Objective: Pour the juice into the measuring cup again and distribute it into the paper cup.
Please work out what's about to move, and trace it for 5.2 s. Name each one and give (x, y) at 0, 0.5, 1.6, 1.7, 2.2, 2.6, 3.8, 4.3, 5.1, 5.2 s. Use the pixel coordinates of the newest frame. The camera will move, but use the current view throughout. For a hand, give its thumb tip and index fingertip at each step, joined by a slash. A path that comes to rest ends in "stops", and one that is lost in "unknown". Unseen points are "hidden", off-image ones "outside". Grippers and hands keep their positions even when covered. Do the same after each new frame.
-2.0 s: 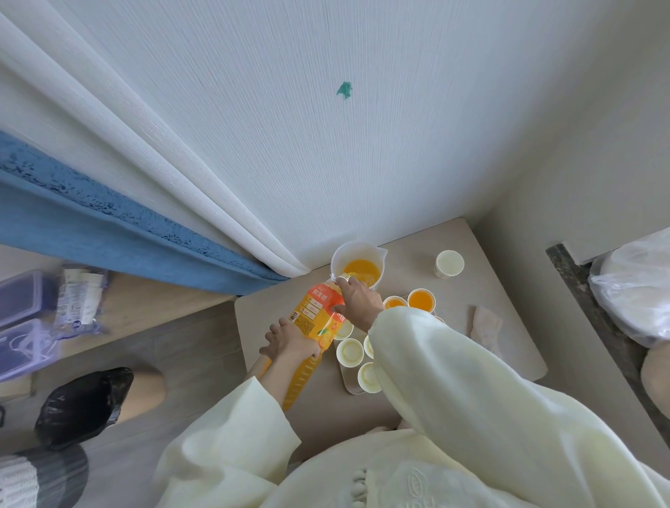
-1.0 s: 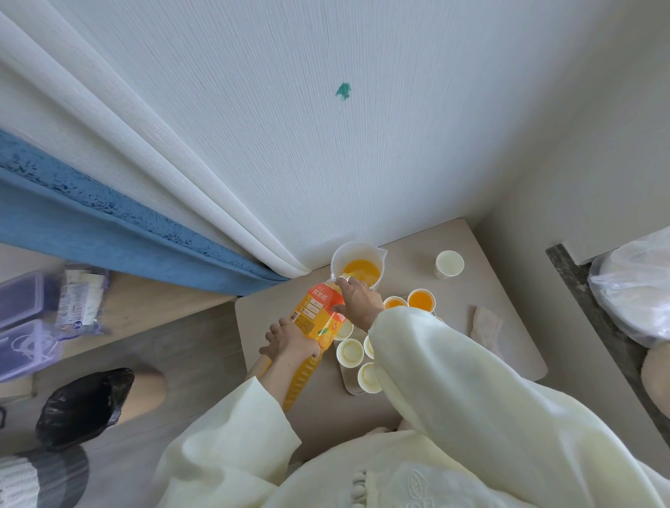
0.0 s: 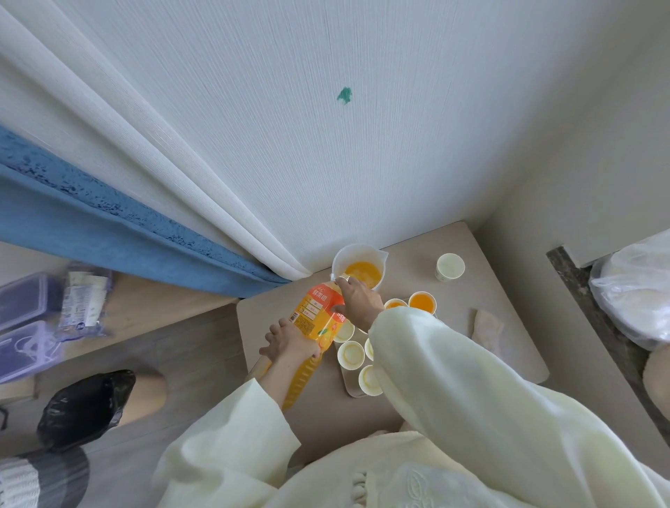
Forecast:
large orange juice bottle: (301, 335) (310, 320) (266, 311) (265, 311) (268, 310) (270, 309) (277, 308) (282, 302) stops
white bottle cap: hidden hidden hidden hidden (265, 353) (278, 352) (238, 310) (259, 297) hidden hidden
left hand: (316, 354)/(286, 327) (320, 342)/(290, 317) (257, 317)/(273, 314) (257, 318)/(273, 314) (268, 348)/(275, 348) (285, 361)/(276, 355) (246, 306)/(239, 302) (263, 296)/(254, 292) (260, 291)/(256, 288) (265, 294)/(251, 294)
right hand: (332, 306)/(337, 276) (351, 278)/(343, 261) (283, 321)/(268, 319) (282, 321)/(266, 318) (308, 329)/(304, 296) (268, 330)/(282, 283) (265, 328)/(272, 292) (272, 320)/(267, 295) (264, 321)/(267, 293) (264, 324)/(268, 296)

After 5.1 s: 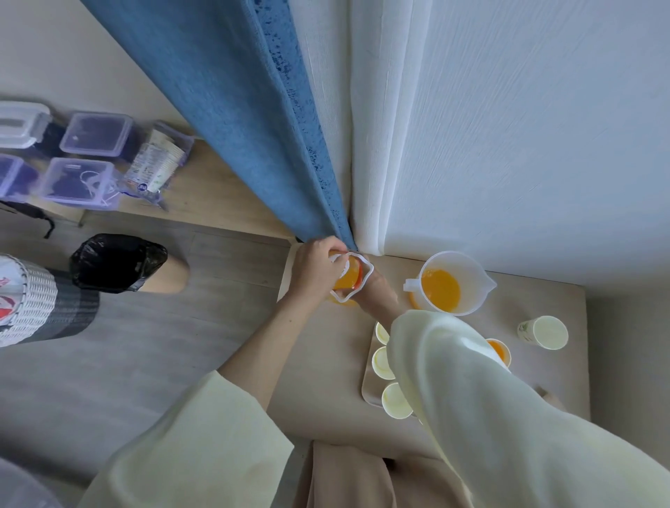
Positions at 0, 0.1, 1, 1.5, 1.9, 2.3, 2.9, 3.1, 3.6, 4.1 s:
translucent plastic measuring cup: (448, 286) (448, 286) (448, 286) (450, 285) (447, 285) (451, 280) (474, 322) (464, 353) (458, 406) (462, 422)
left hand: (345, 255)/(342, 249) (347, 260)/(330, 251) (333, 276)/(349, 248) (404, 298)/(420, 290) (386, 319)/(389, 315) (417, 302)/(400, 294) (483, 319)/(454, 346) (475, 356)/(456, 372) (452, 391)/(449, 422) (462, 397)/(458, 425)
right hand: (329, 286)/(342, 257) (328, 290)/(341, 260) (333, 294)/(348, 258) (453, 299)/(444, 319) (457, 312)/(468, 307) (475, 314)/(482, 291) (523, 343)/(510, 330) (518, 336)/(500, 339) (510, 387)/(477, 393) (506, 396)/(483, 396)

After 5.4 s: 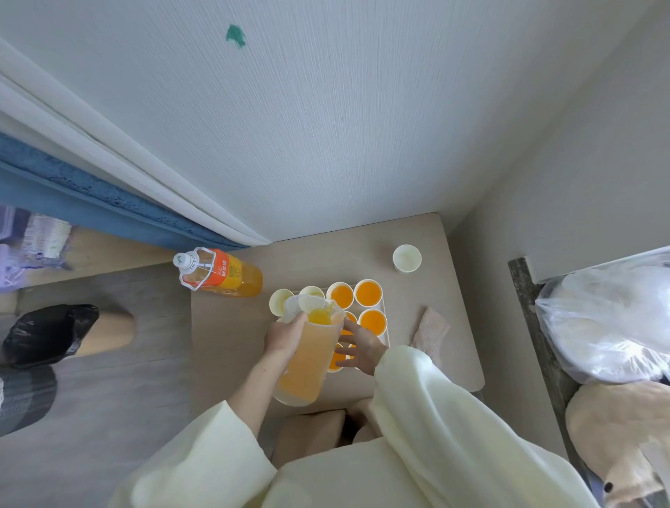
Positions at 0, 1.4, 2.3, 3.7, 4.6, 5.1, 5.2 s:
translucent plastic measuring cup: (311, 350) (307, 349) (306, 351) (292, 341) (277, 357) stops
left hand: (303, 317)/(300, 331) (302, 308)/(296, 330) (303, 310)/(296, 330) (282, 312)/(274, 335) (270, 321)/(262, 344) (272, 318)/(266, 337) (272, 317)/(265, 337)
right hand: (340, 316)/(332, 327) (338, 313)/(329, 326) (336, 312)/(329, 325) (324, 312)/(321, 320) (305, 322)/(303, 336) stops

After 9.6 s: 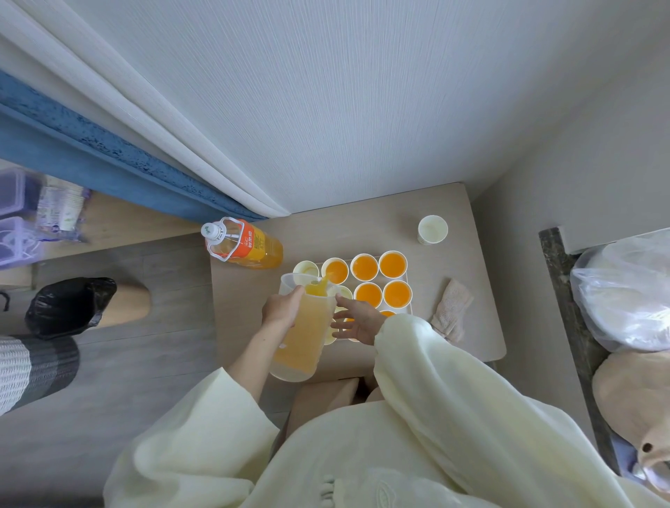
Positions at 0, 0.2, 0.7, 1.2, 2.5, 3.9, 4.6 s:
translucent plastic measuring cup: (304, 328) (304, 327) (303, 328) (302, 329) (303, 328) (306, 343) (306, 347)
left hand: (302, 287)/(297, 308) (302, 287)/(296, 307) (301, 286)/(295, 303) (300, 287)/(294, 304) (303, 286)/(297, 305) (304, 322)/(291, 347) (308, 318)/(301, 340)
right hand: (332, 297)/(333, 306) (332, 297)/(332, 306) (331, 296)/(333, 305) (331, 297)/(332, 306) (332, 297)/(333, 305) (338, 321)/(336, 328) (340, 325)/(336, 331)

